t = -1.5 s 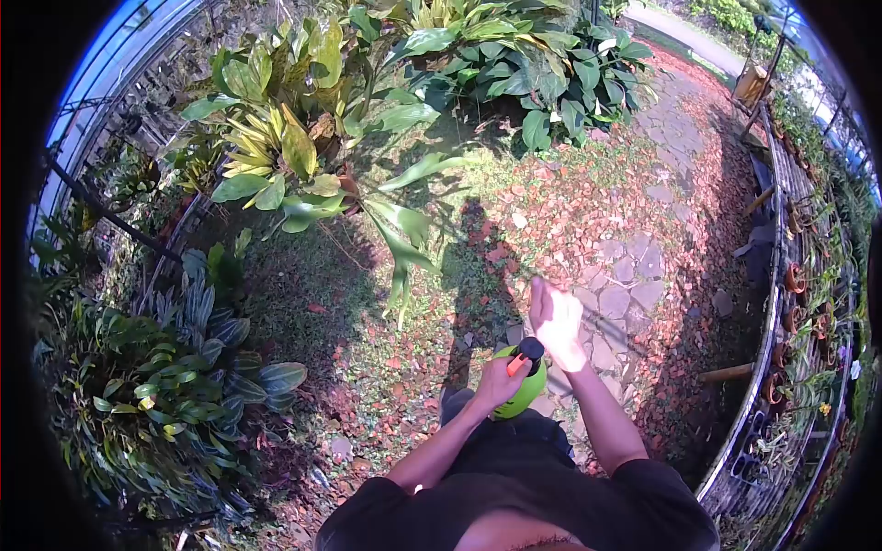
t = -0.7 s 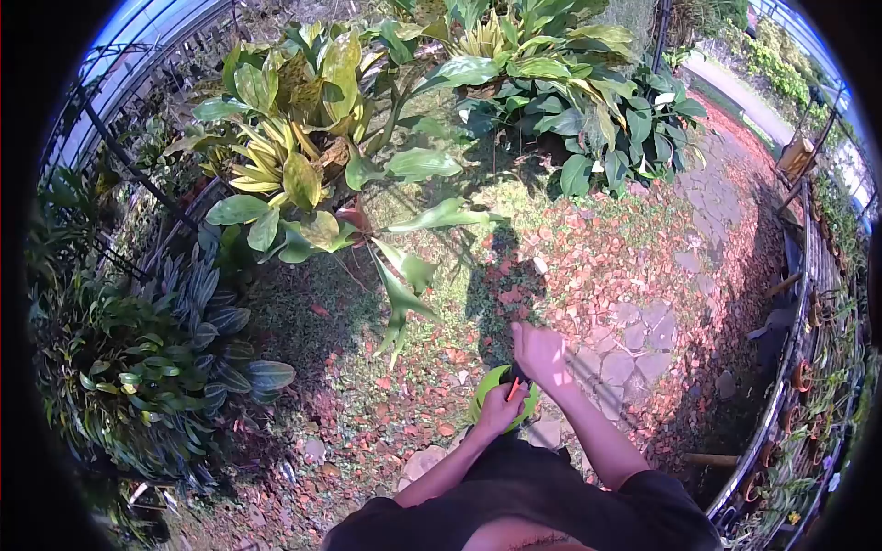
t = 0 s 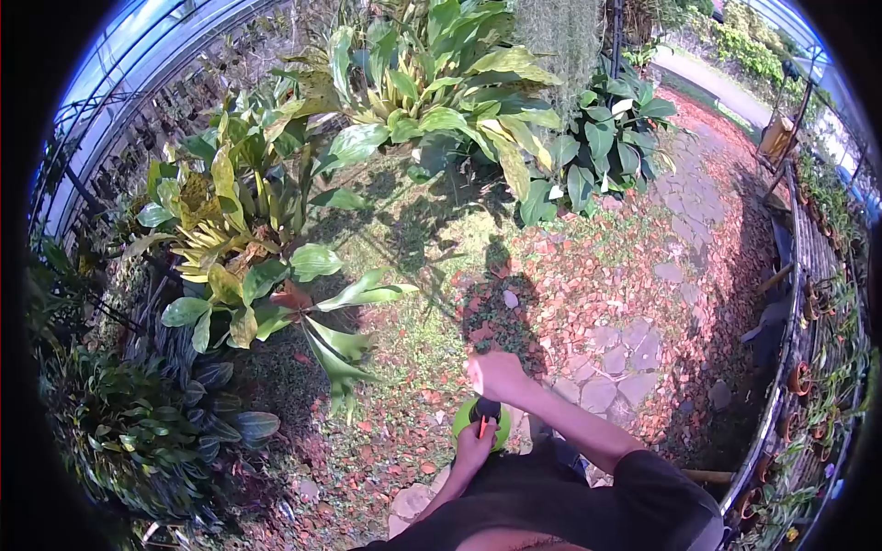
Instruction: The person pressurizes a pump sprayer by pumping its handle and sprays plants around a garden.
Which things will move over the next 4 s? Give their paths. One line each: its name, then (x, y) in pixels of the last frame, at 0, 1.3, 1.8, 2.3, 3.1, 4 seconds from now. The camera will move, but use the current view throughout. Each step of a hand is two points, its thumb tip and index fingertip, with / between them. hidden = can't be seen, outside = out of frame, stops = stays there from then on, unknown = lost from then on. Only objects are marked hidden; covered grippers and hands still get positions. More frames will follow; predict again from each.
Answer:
lime green pump sprayer: (482, 417) (624, 351) (660, 267) (697, 215) (731, 173) (721, 135)
left hand: (493, 420)/(497, 430) (632, 345)/(622, 359) (667, 262)/(658, 278) (697, 218)/(690, 233) (727, 180)/(722, 191) (725, 134)/(722, 140)
right hand: (470, 372)/(473, 372) (617, 306)/(624, 315) (655, 229)/(661, 240) (694, 178)/(694, 186) (733, 138)/(735, 147) (718, 121)/(720, 128)

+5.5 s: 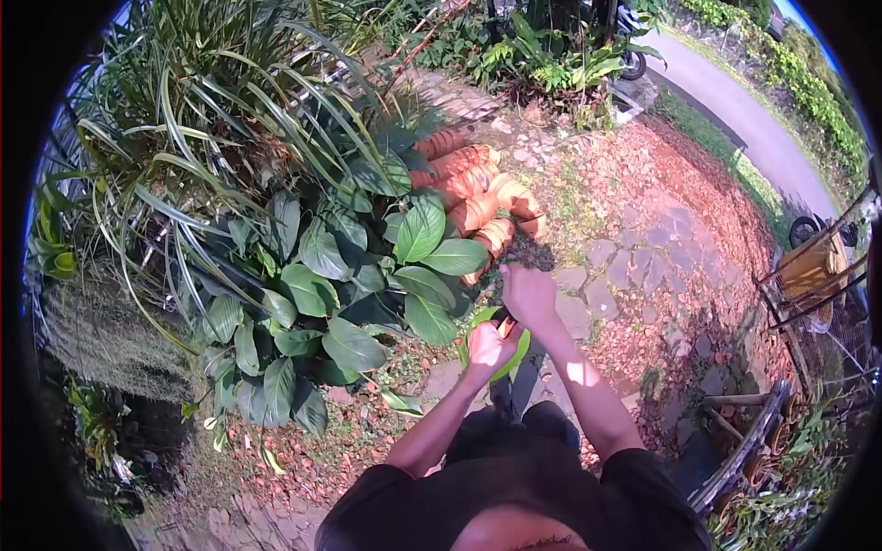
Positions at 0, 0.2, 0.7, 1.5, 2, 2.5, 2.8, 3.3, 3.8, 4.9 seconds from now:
lime green pump sprayer: (500, 335) (513, 296) (557, 223) (544, 168) (509, 29) (509, 11) (506, 4) outside outside outside
left hand: (519, 325)/(505, 335) (534, 284)/(518, 301) (561, 210)/(557, 221) (530, 168)/(544, 182) (498, 57)/(501, 61) (509, 44)/(500, 44) (500, 40)/(495, 32) (478, 21)/(473, 17) (435, 5)/(431, 3) outside/(449, 1)
right hand: (508, 257)/(519, 268) (516, 227)/(525, 237) (564, 181)/(561, 192) (540, 160)/(543, 173) (546, 14)/(539, 23) outside/(542, 4) outside/(543, 1) outside outside outside

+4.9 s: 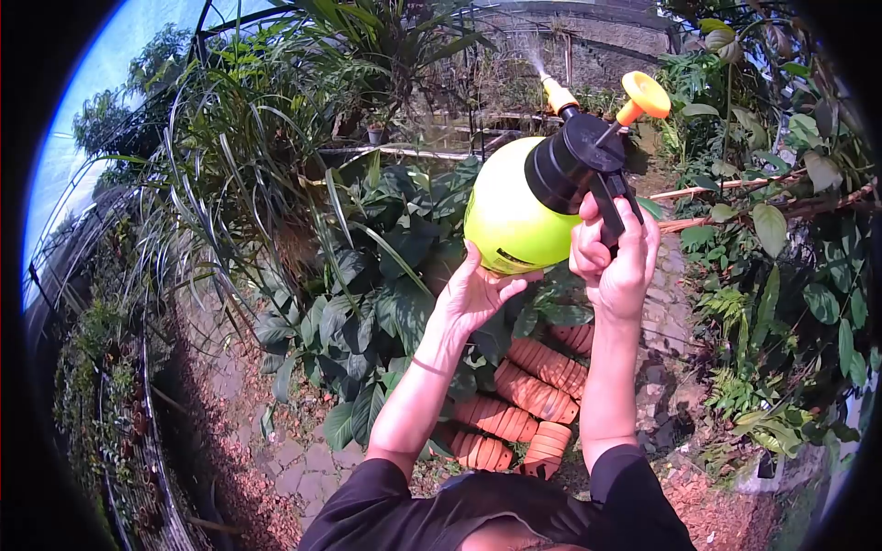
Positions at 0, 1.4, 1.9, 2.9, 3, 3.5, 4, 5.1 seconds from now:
lime green pump sprayer: (547, 189) (509, 260) (477, 139) (355, 476) (338, 486) (240, 528) (212, 482) (145, 366)
left hand: (468, 239)/(513, 236) (470, 302)/(514, 307) (415, 192)/(466, 187) (362, 492)/(383, 476) (344, 497)/(365, 480) (251, 531)/(274, 521) (225, 490)/(242, 487) (164, 391)/(172, 392)
right hand: (625, 200)/(583, 211) (537, 243)/(521, 259) (541, 128)/(504, 145) (350, 532)/(348, 530) (322, 550)/(322, 544) outside (168, 517)/(173, 509) (107, 380)/(108, 375)

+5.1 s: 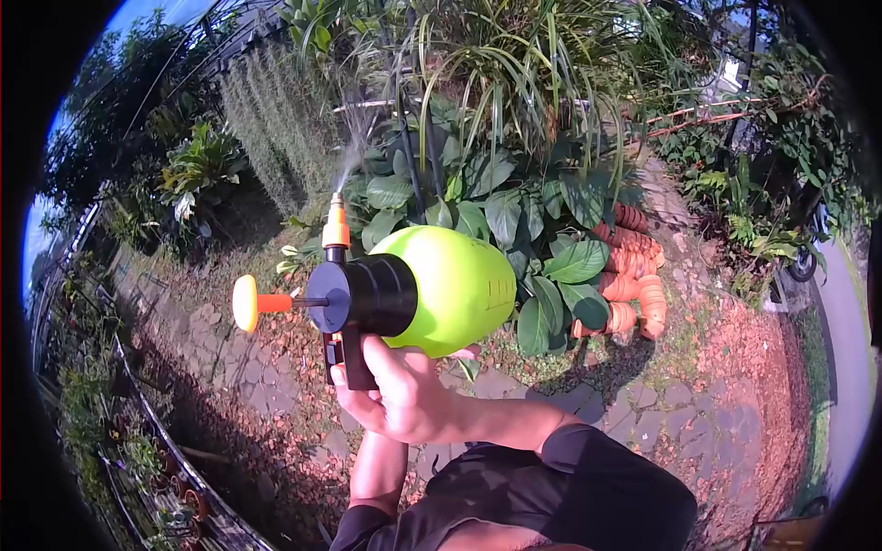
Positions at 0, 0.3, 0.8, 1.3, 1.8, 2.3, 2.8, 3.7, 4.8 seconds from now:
lime green pump sprayer: (407, 292) (362, 264) (317, 233) (281, 229) (246, 218) (242, 188) (222, 200) (210, 210) (243, 241)
left hand: (386, 363)/(403, 355) (348, 335)/(363, 330) (311, 283)/(322, 282) (294, 254)/(299, 255) (262, 224)/(281, 234) (241, 198)/(260, 200) (226, 208)/(239, 213) (217, 211)/(231, 216) (237, 250)/(256, 255)
right hand: (339, 382)/(347, 358) (270, 314)/(276, 302) (231, 259)/(239, 246) (237, 236)/(239, 239) (203, 230)/(212, 230) (209, 201)/(215, 201) (203, 208)/(204, 207) (185, 219)/(189, 220) (225, 242)/(224, 251)

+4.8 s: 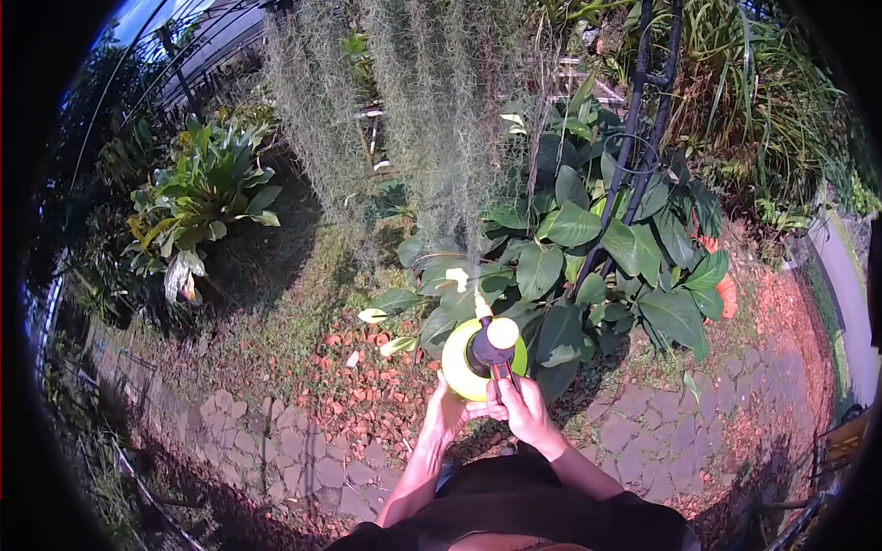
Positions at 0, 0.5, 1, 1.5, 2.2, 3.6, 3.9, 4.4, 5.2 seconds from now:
lime green pump sprayer: (487, 355) (492, 367) (362, 364) (279, 350) (274, 307) (250, 148) (264, 125) (312, 114) (338, 99)
left hand: (439, 372)/(472, 365) (439, 390)/(476, 377) (344, 398)/(367, 376) (268, 368)/(292, 353) (272, 333)/(294, 330) (264, 184)/(270, 172) (270, 156)/(280, 147) (320, 147)/(322, 140) (350, 135)/(355, 119)
right hand: (502, 381)/(493, 401) (503, 416)/(503, 438) (346, 399)/(350, 421) (241, 397)/(251, 410) (248, 309)/(252, 325) (219, 156)/(220, 163) (239, 129)/(241, 138) (286, 111)/(285, 122) (309, 95)/(309, 104)

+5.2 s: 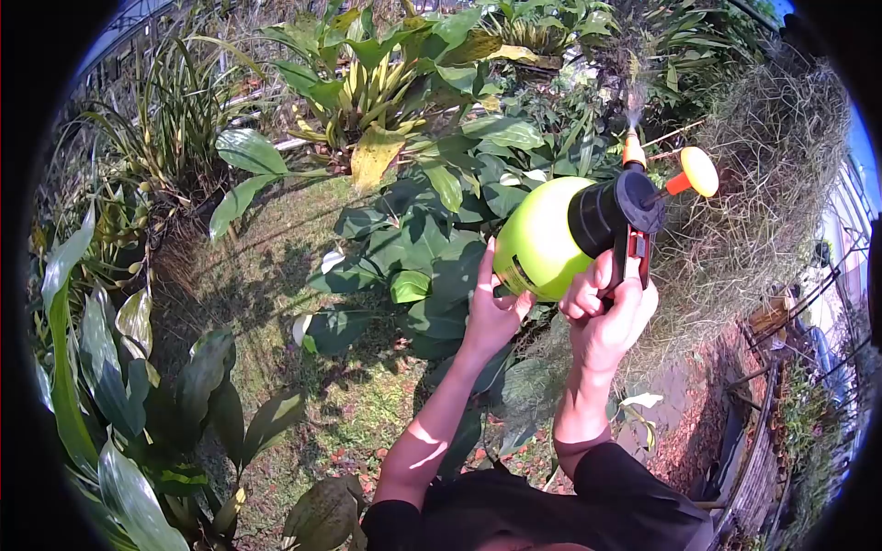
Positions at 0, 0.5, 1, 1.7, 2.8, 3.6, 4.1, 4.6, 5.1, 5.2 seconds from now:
lime green pump sprayer: (573, 230) (559, 234) (530, 247) (562, 272) (519, 371) (487, 419) (409, 457) (418, 477) (393, 472) (406, 464)
left hand: (530, 294)/(489, 243) (526, 298)/(474, 254) (508, 320)/(463, 288) (533, 340)/(478, 301) (506, 431)/(477, 407) (475, 462)/(415, 434) (437, 487)/(376, 464) (441, 491)/(367, 473) (444, 483)/(384, 466) (450, 476)/(396, 458)
right hand: (634, 256)/(602, 277) (621, 267)/(591, 291) (592, 266)/(570, 316) (631, 302)/(603, 335) (578, 372)/(578, 407) (593, 471)/(577, 504) (465, 512)/(466, 538) (505, 550)/outside (481, 510)/(501, 521) (483, 493)/(500, 504)

